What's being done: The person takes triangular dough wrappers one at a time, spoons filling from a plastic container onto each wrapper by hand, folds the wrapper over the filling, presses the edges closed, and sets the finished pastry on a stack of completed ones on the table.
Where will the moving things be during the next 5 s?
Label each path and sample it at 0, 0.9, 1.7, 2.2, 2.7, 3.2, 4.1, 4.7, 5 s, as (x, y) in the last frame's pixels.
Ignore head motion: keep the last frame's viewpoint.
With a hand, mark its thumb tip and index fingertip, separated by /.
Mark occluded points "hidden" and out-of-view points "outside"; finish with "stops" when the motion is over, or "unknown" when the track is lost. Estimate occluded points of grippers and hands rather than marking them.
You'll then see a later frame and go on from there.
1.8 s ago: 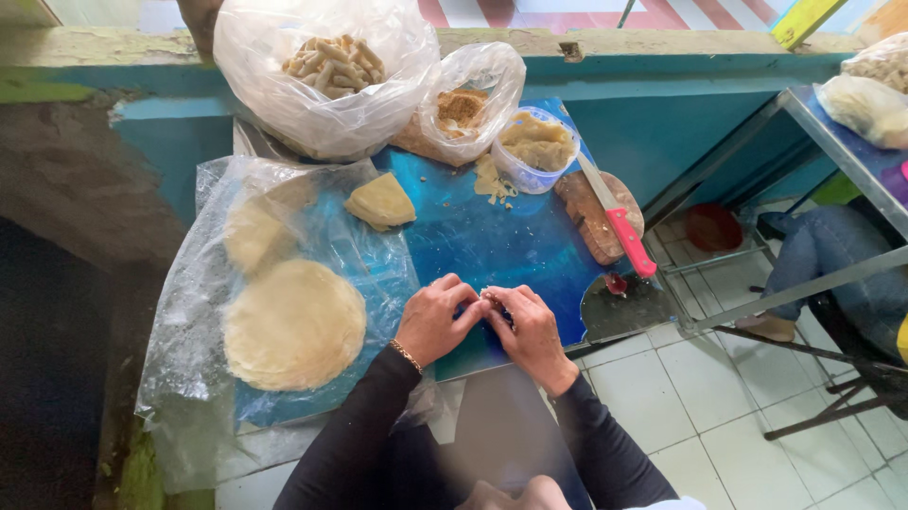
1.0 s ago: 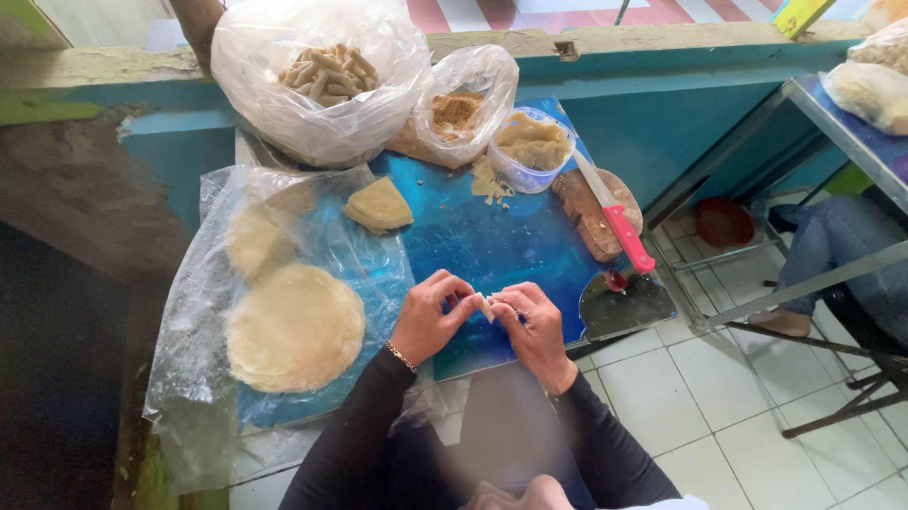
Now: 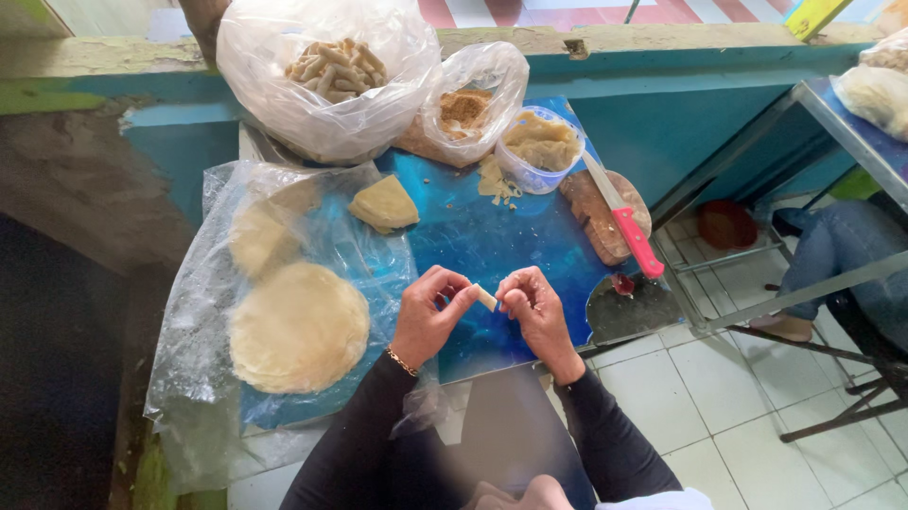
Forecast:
triangular dough wrapper: hidden hidden hidden hidden (383, 201) (379, 200) (490, 213) (483, 308) (489, 314)
left hand: (475, 290)/(468, 290) (500, 305)/(493, 297) (491, 312)/(488, 311) (491, 305)/(488, 304) (371, 221)/(369, 212) (407, 242)/(396, 205) (393, 232)/(378, 208) (456, 310)/(456, 305) (456, 329)/(454, 326)
right hand: (508, 291)/(508, 290) (347, 60)/(335, 38) (396, 208)/(396, 203) (395, 206)/(396, 198) (395, 208)/(394, 202) (393, 199)/(393, 192) (496, 200)/(493, 200) (486, 339)/(481, 307) (553, 228)/(563, 199)

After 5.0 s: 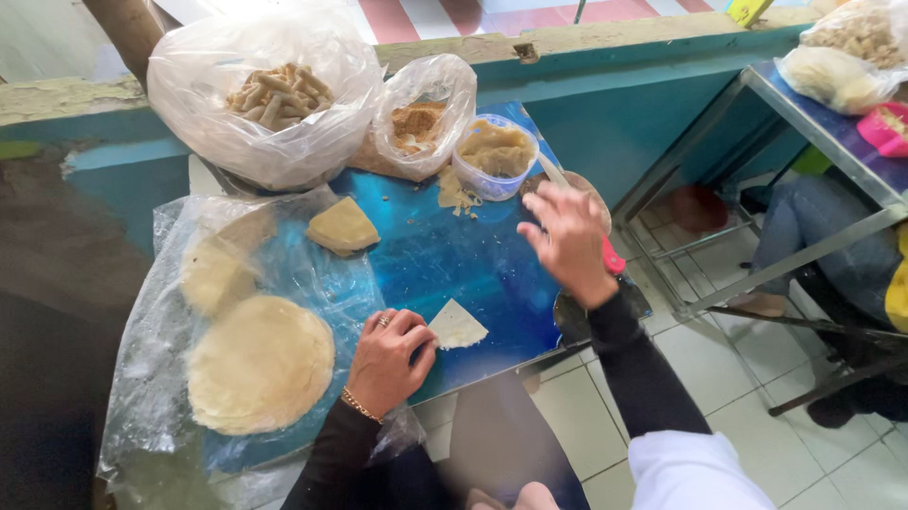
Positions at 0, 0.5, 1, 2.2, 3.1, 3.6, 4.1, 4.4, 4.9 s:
small white spoon: (409, 144) (409, 144) (409, 144) (409, 144) (409, 144) (416, 140) (422, 136) (430, 127) (468, 277)
left hand: (432, 344)/(430, 341) (438, 349)/(435, 347) (441, 345)/(436, 343) (446, 340)/(441, 339) (461, 350)/(454, 350) (456, 357)/(450, 357) (456, 359)/(451, 357) (451, 357)/(447, 355) (436, 338)/(434, 335)
right hand: (521, 233)/(527, 203) (487, 206)/(503, 178) (492, 268)/(485, 261) (518, 208)/(514, 193) (451, 118)/(454, 110) (435, 137)/(445, 124) (436, 124)/(442, 124) (448, 115)/(454, 113) (489, 266)/(489, 266)

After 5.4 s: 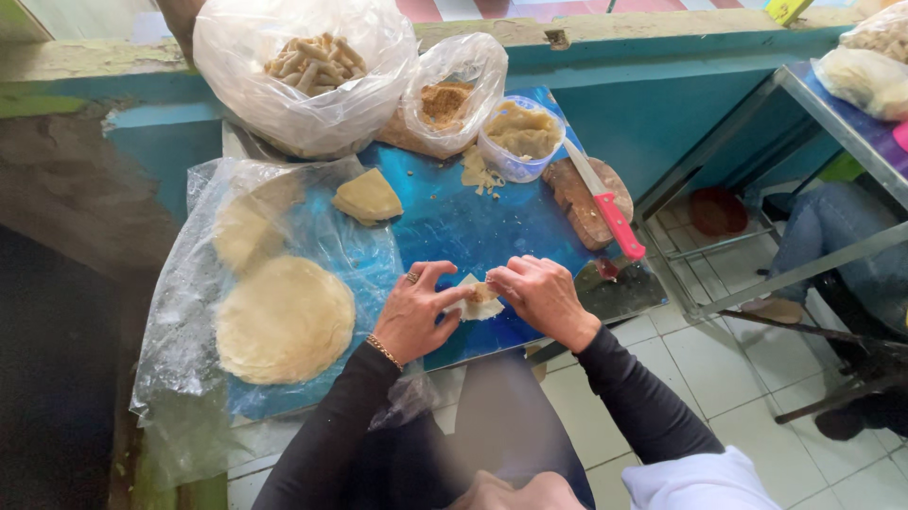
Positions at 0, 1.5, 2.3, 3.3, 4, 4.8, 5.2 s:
small white spoon: (487, 290) (460, 110) (438, 122) stops
left hand: (454, 314)/(470, 294) (466, 331)/(474, 311) (457, 314)/(445, 307) (454, 314)/(456, 301) (462, 317)/(460, 315) (464, 311)/(461, 309) (463, 298)/(458, 299)
right hand: (491, 286)/(495, 279) (477, 93)/(473, 96) (504, 287)/(509, 286) (488, 309)/(497, 303) (498, 310)/(506, 301) (479, 326)/(479, 303) (471, 303)/(478, 297)

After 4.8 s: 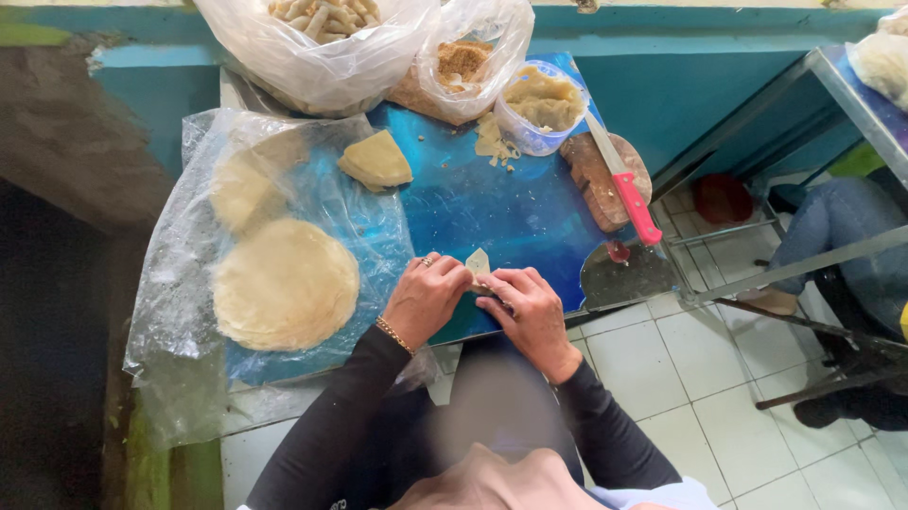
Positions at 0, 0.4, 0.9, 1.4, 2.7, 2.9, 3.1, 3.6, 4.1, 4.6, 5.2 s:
triangular dough wrapper: (478, 273) (474, 267) (474, 271) (481, 270) (486, 215) (463, 95) hidden hidden hidden hidden hidden
triangular dough wrapper: hidden hidden hidden hidden hidden hidden hidden (383, 170) (410, 147) (477, 250) (479, 257)
left hand: (466, 285)/(464, 283) (465, 271)/(460, 272) (467, 274)/(464, 267) (473, 269)/(467, 272) (451, 249)/(462, 228) (454, 250)/(464, 232) (455, 250)/(465, 234) (455, 252)/(465, 238) (408, 196)/(393, 160) (447, 221)/(446, 213) (453, 250)/(451, 238)
right hand: (482, 301)/(483, 277) (474, 277)/(482, 271) (477, 282)/(480, 274) (481, 287)/(486, 274) (486, 219)/(483, 209) (468, 102)/(466, 92) outside (387, 170)/(387, 161) (422, 121)/(411, 123) (496, 276)/(484, 260) (552, 135)/(552, 116)

